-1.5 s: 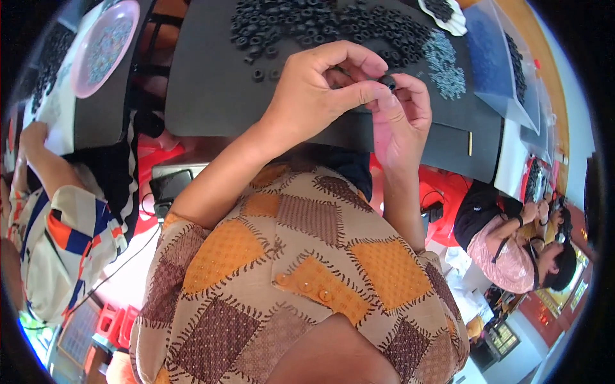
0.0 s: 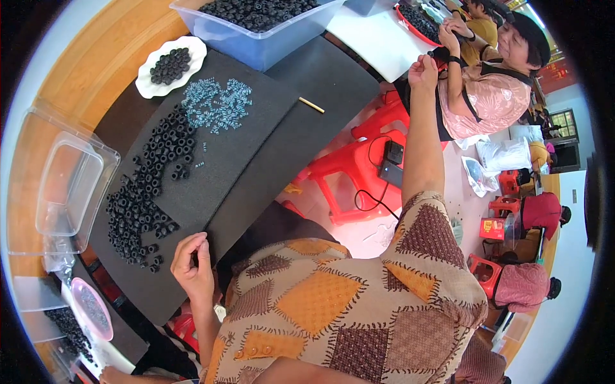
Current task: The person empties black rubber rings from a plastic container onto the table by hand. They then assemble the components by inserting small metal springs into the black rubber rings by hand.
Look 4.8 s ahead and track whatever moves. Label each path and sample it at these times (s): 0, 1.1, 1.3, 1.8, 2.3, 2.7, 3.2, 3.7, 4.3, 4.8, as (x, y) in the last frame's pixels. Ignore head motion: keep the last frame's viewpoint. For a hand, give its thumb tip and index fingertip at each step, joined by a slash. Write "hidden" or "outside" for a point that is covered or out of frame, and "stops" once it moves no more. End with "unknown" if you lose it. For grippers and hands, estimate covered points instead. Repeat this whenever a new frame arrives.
black rubber ring: hidden hidden hidden hidden (177, 234) (177, 255) (177, 264) (166, 272) (161, 269) (169, 269)
small metal spring: hidden hidden hidden (218, 154) (216, 179) (178, 254) hidden hidden hidden hidden
left hand: (202, 242)/(202, 239) (211, 248)/(205, 239) (193, 257)/(187, 251) (192, 180)/(181, 173) (182, 242)/(171, 227) (182, 258)/(164, 246) (182, 265)/(171, 257) (172, 274)/(162, 271) (167, 274)/(155, 266) (172, 273)/(163, 266)
right hand: (424, 55)/(429, 56) (225, 149)/(228, 141) (208, 159)/(207, 153) (220, 158)/(223, 153) (220, 178)/(216, 177) (183, 251)/(175, 250) (185, 265)/(176, 264) (141, 237)/(134, 237) (171, 262)/(163, 260) (173, 266)/(168, 265)

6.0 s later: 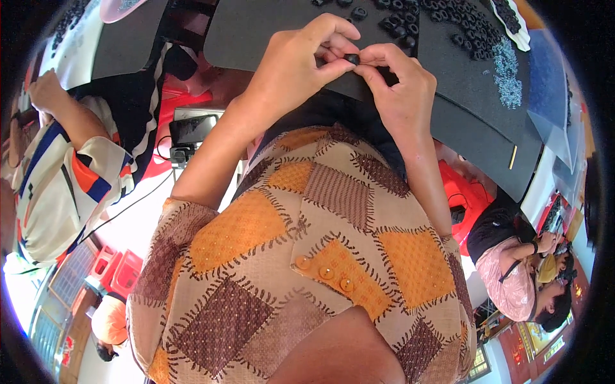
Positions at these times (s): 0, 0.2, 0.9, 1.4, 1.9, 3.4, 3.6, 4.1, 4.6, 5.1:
black rubber ring: (352, 60) (353, 59) (355, 62) (353, 61) (360, 42) (338, 57) (341, 58) (351, 61) stops
small black insert: hidden hidden hidden (360, 61) (371, 50) hidden hidden hidden hidden hidden
left hand: (351, 64)/(353, 36) (353, 64)/(353, 39) (352, 68)/(357, 56) (349, 65)/(354, 54) (352, 49)/(353, 35) (337, 61)/(342, 32) (343, 63)/(347, 34) (350, 63)/(364, 37) (357, 68)/(372, 45) (359, 67)/(372, 54)
right hand: (358, 66)/(367, 58) (362, 67)/(367, 58) (365, 70)/(370, 60) (365, 64)/(368, 55) (371, 58)/(376, 47) (346, 63)/(353, 57) (347, 67)/(354, 57) (355, 70)/(358, 56) (362, 73)/(363, 63) (368, 77)/(363, 68)

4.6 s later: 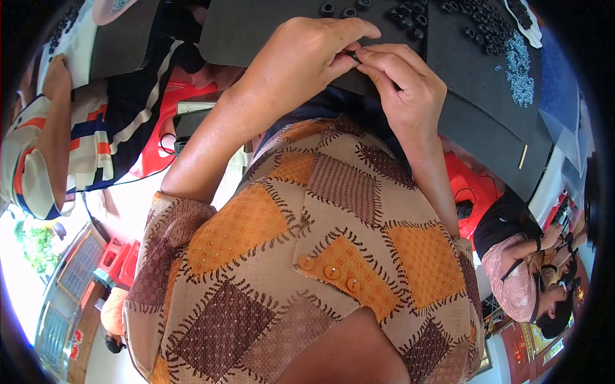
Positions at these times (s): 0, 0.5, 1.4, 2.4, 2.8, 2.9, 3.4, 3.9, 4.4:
black rubber ring: (353, 56) (352, 55) (360, 54) (354, 60) (354, 59) (354, 59) (352, 67) (362, 65) (366, 67)
left hand: (357, 60)/(373, 34) (359, 59)/(373, 44) (361, 62)/(364, 50) (348, 68)/(354, 50) (346, 71)/(354, 55) (346, 72)/(354, 55) (345, 75)/(351, 59) (354, 74)/(361, 58) (356, 75)/(368, 55)
right hand: (363, 64)/(364, 54) (369, 70)/(363, 60) (371, 71)/(383, 50) (363, 72)/(370, 61) (359, 68)/(366, 57) (361, 71)/(367, 58) (355, 79)/(366, 75) (362, 81)/(371, 77) (368, 83)/(378, 78)

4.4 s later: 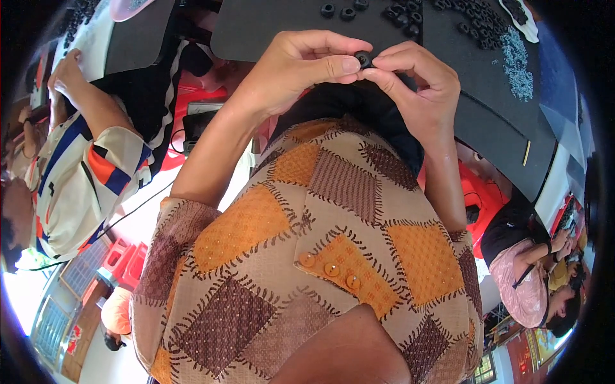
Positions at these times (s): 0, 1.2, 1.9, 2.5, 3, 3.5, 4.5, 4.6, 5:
left hand: (354, 66)/(365, 49) (356, 65)/(365, 55) (365, 73)/(370, 58) (367, 76)/(368, 62) (359, 72)/(364, 58) (363, 71)/(362, 56) (355, 75)/(357, 59) (354, 74)/(357, 57) (348, 67)/(352, 52)
right hand: (365, 74)/(375, 69) (371, 68)/(376, 64) (376, 67)/(381, 64) (436, 40)/(425, 22) outside (373, 64)/(377, 56) (366, 72)/(370, 65) (369, 73)/(371, 62) (365, 67)/(370, 57)

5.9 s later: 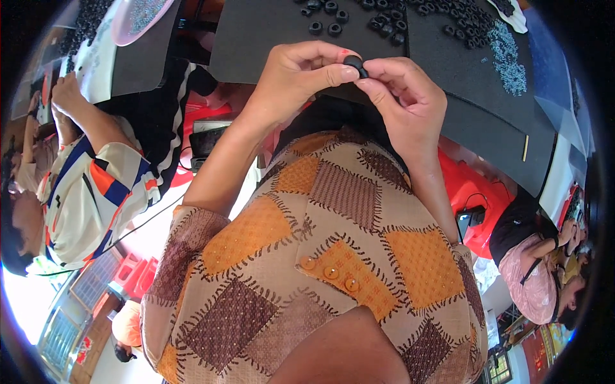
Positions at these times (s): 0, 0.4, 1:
right hand: (362, 80)/(364, 66) (366, 79)/(369, 71) (361, 88)/(363, 80)

